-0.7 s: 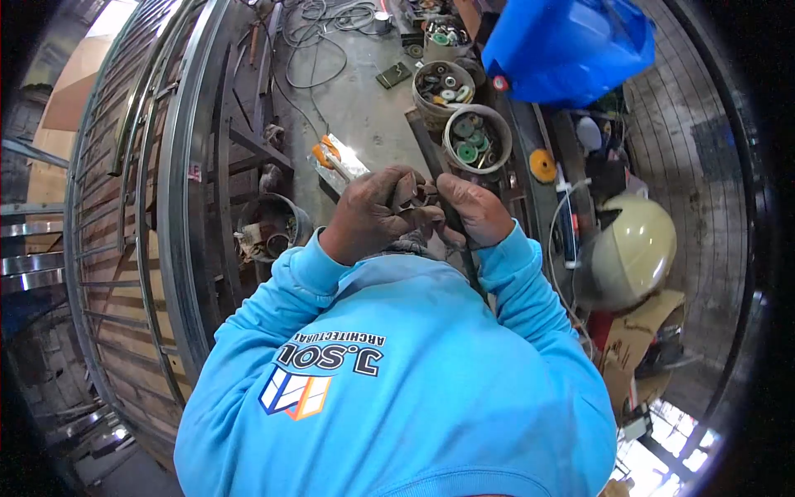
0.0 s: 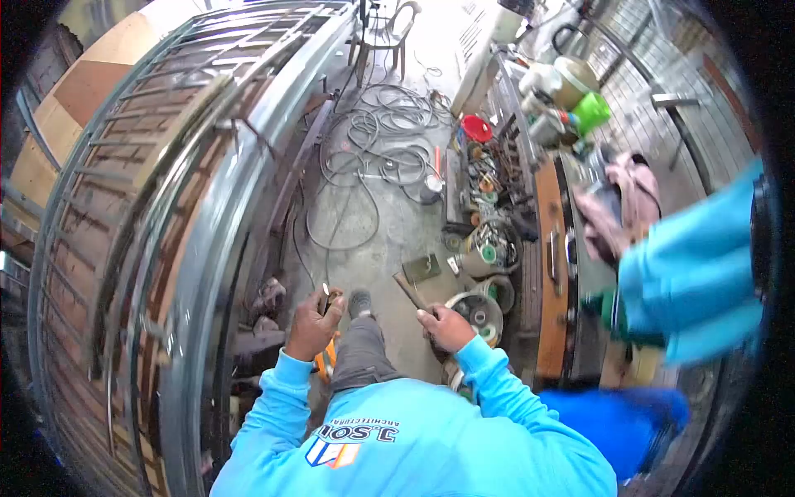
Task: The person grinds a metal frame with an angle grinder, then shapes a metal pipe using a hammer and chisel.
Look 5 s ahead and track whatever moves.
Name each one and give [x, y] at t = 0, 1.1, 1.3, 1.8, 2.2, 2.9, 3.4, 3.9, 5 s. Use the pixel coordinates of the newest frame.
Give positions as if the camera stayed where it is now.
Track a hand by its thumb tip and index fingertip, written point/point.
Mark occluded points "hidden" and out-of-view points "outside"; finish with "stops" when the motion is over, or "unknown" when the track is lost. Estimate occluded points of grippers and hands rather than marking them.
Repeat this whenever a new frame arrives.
flat metal bar with pipe collar: [327, 298] outside outside outside outside outside outside stops
long rusty round steel rod: [417, 302] [447, 44] [438, 39] [421, 4] outside outside outside outside outside
left hand: [346, 301]/[340, 298] outside outside outside outside outside outside outside outside
right hand: [421, 315]/[428, 322] [448, 43]/[449, 52] [439, 40]/[442, 48] [422, 4]/[425, 9] outside outside outside [335, 3]/[334, 3] outside

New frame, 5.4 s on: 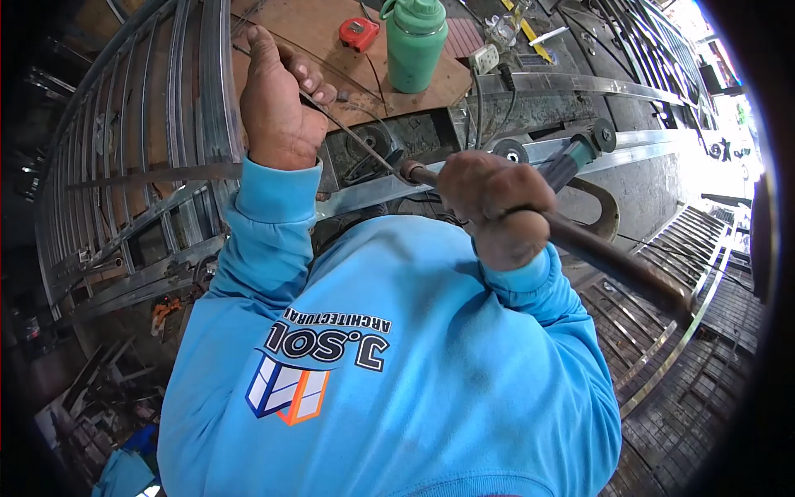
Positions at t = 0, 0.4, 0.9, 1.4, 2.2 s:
flat metal bar with pipe collar: [345, 129] [354, 137] [381, 127] [492, 165] hidden
long rusty round steel rod: [547, 226] [555, 222] [449, 101] [449, 114] [449, 114]
teal angle grinder: [575, 155] [575, 155] [575, 155] [578, 156] [622, 241]
left hand: [253, 31]/[287, 54] [269, 34]/[298, 59] [398, 118]/[390, 110] [469, 215]/[475, 194] [510, 184]/[512, 177]
right hand: [527, 245]/[490, 216] [530, 203]/[493, 198] [442, 107]/[450, 103] [566, 149]/[575, 167] [619, 255]/[604, 237]

